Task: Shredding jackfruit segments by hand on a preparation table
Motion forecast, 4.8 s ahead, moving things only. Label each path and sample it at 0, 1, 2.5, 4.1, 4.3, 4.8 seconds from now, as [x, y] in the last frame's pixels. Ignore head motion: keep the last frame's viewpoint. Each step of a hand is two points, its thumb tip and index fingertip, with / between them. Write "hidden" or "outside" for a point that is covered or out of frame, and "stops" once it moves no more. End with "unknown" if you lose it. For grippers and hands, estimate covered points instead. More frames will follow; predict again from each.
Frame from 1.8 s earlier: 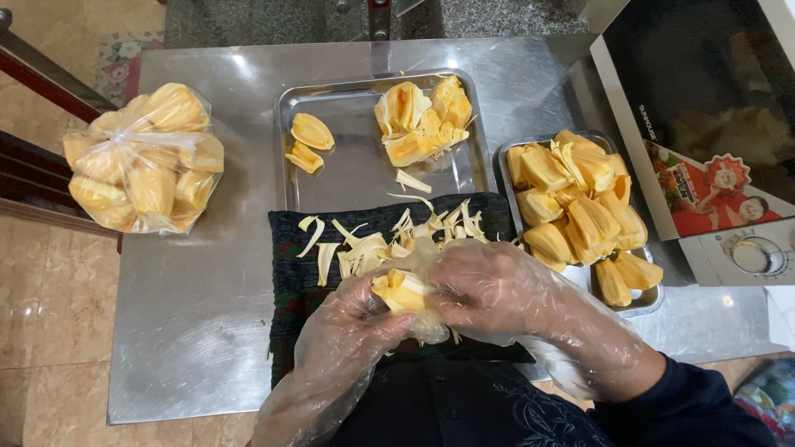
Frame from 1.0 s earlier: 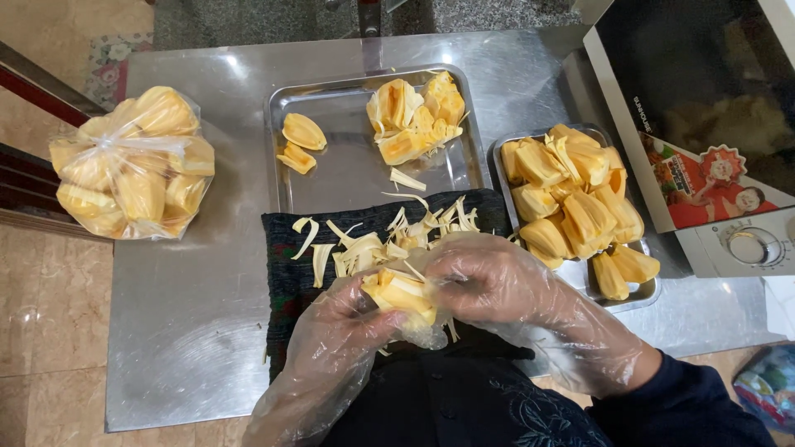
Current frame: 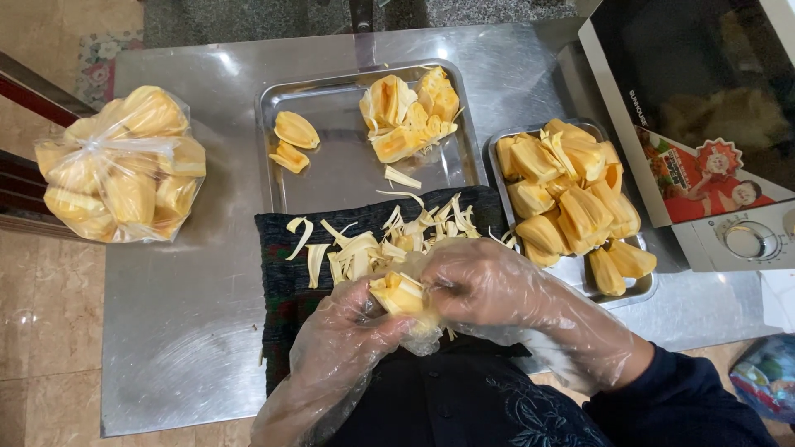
yellow jackfruit pod: [399, 294] [402, 295] [396, 293] [374, 277] [378, 277] [384, 283]
left hand: [413, 315]/[401, 287] [418, 318]/[406, 276] [390, 304]/[391, 253] [374, 291]/[366, 234] [381, 297]/[373, 235] [390, 300]/[380, 243]
right hand: [421, 298]/[430, 293] [419, 286]/[420, 277] [434, 291]/[427, 279] [418, 285]/[402, 263] [413, 291]/[408, 268] [419, 293]/[410, 278]

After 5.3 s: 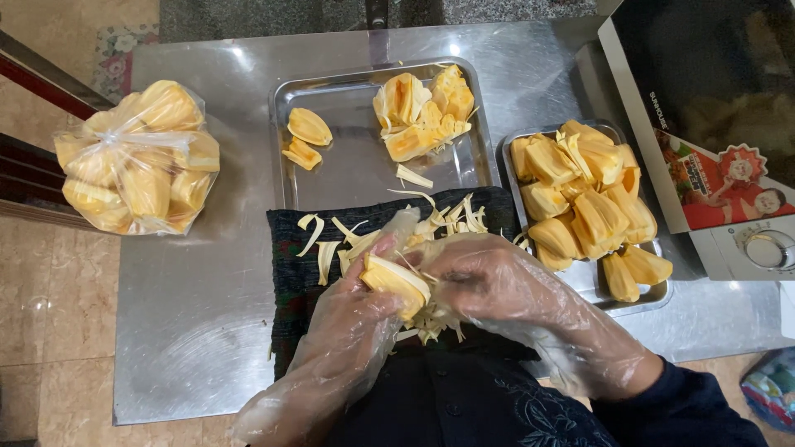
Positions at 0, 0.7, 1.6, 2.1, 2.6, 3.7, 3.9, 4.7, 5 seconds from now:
yellow jackfruit pod: [396, 284] [377, 288] [393, 294] [392, 291] [394, 292] [416, 269] [404, 270] [401, 271] [394, 269]
left hand: [399, 301]/[396, 237] [360, 295]/[374, 223] [387, 309]/[395, 226] [386, 303]/[393, 224] [385, 307]/[397, 227] [406, 278]/[431, 256] [432, 290]/[403, 253] [378, 259]/[426, 253] [373, 265]/[419, 253]
right hand: [436, 289]/[421, 279] [456, 268]/[491, 271] [429, 295]/[420, 296] [428, 303]/[420, 288] [426, 307]/[421, 292] [452, 284]/[442, 280] [452, 284]/[437, 288] [447, 267]/[470, 270] [468, 255]/[455, 241]

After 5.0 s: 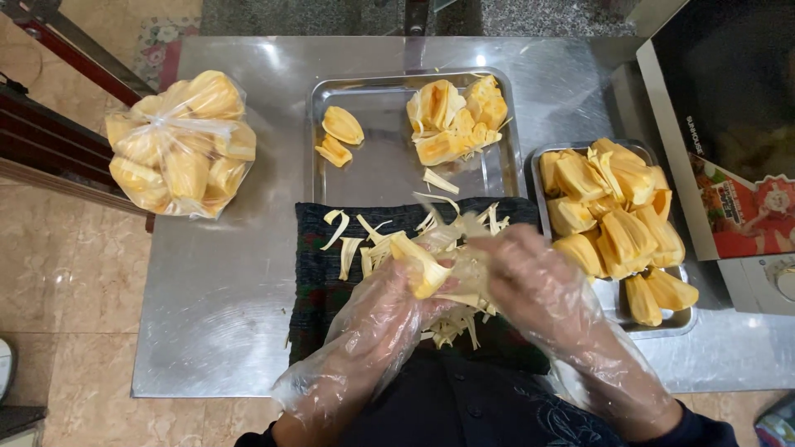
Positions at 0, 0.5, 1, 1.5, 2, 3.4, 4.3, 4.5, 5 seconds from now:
yellow jackfruit pod: [420, 267] [428, 276] [428, 286] [394, 267] [394, 260] [382, 249] [364, 250] [368, 250] [336, 257]
left hand: [400, 261]/[444, 254] [417, 273]/[442, 253] [398, 288]/[437, 283] [366, 267]/[411, 248] [369, 254]/[401, 237] [357, 247]/[408, 234] [341, 243]/[369, 219] [346, 248]/[375, 219] [310, 268]/[350, 229]
right hand: [492, 260]/[482, 245] [457, 291]/[459, 285] [503, 268]/[486, 259] [478, 300]/[478, 259] [461, 303]/[458, 289] [466, 279]/[453, 259] [474, 279]/[457, 256] [451, 302]/[435, 276] [488, 263]/[486, 268]

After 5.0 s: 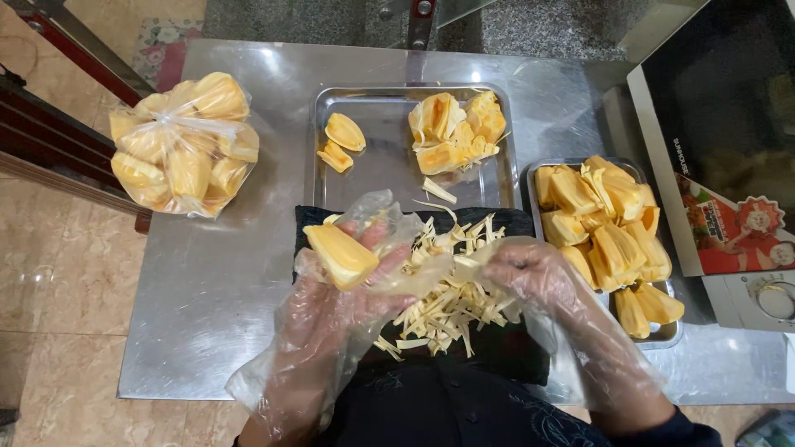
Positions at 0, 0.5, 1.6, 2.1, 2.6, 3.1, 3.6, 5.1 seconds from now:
yellow jackfruit pod: [340, 256] [342, 240] [422, 250] [661, 261] [659, 304] [652, 306] stops
left hand: [316, 264]/[355, 229] [342, 262]/[377, 210] [413, 257]/[422, 257] [435, 238]/[431, 212] [268, 209]/[354, 198] [317, 272]/[277, 210] [337, 265]/[289, 202] [322, 269]/[346, 202]
right hand: [486, 269]/[484, 274] [448, 294]/[445, 233] [433, 281]/[435, 238] [654, 302]/[661, 269] [660, 331]/[696, 312] [695, 294]/[715, 280] [683, 296]/[682, 309] [510, 153]/[534, 82]

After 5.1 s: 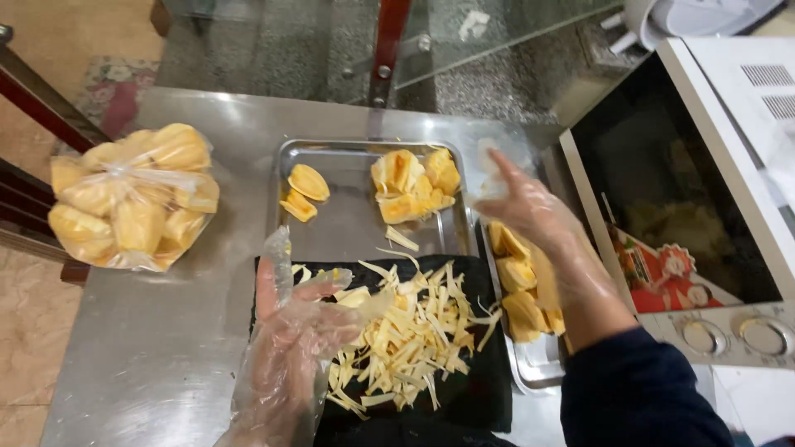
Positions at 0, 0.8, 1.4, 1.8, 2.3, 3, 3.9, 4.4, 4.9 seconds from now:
yellow jackfruit pod: [386, 175] [382, 171] [363, 205] [361, 294] [345, 316] [395, 321] [383, 305] [386, 311] [391, 323]
fibrous jackfruit chunk: [406, 171] [403, 171] [402, 201] [414, 290] [432, 292] [454, 295] stops
left hand: [292, 331]/[315, 259] [282, 296]/[320, 273] [289, 254]/[341, 240] [368, 297]/[354, 262] [325, 294]/[364, 287] [409, 363]/[353, 270] [363, 323]/[364, 269] [395, 344]/[368, 280] [406, 352]/[378, 292]
right hand: [468, 210]/[486, 148] [401, 160]/[406, 166] [407, 199]/[390, 179] [412, 275]/[393, 253] [441, 314]/[438, 282] [423, 347]/[429, 347] [389, 344]/[397, 289] [416, 343]/[408, 292] [409, 342]/[406, 310]

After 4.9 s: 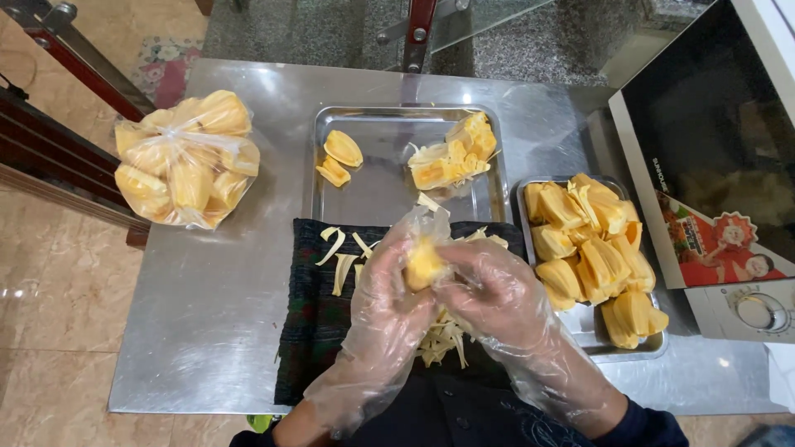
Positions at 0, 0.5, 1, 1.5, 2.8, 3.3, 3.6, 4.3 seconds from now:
yellow jackfruit pod: [424, 264] [433, 272] [433, 274] [433, 274] [389, 258] [378, 244] [373, 241] [392, 245]
left hand: [438, 292]/[413, 235] [441, 310]/[419, 261] [445, 309]/[416, 257] [440, 309]/[414, 261] [365, 252]/[382, 228] [359, 246]/[401, 229] [360, 245]/[412, 233] [371, 245]/[374, 224]
right hand: [441, 283]/[439, 252] [449, 287]/[450, 262] [466, 289]/[453, 267] [470, 286]/[457, 270] [509, 265]/[502, 233] [461, 288]/[458, 290] [451, 304]/[468, 303] [452, 321]/[449, 257]

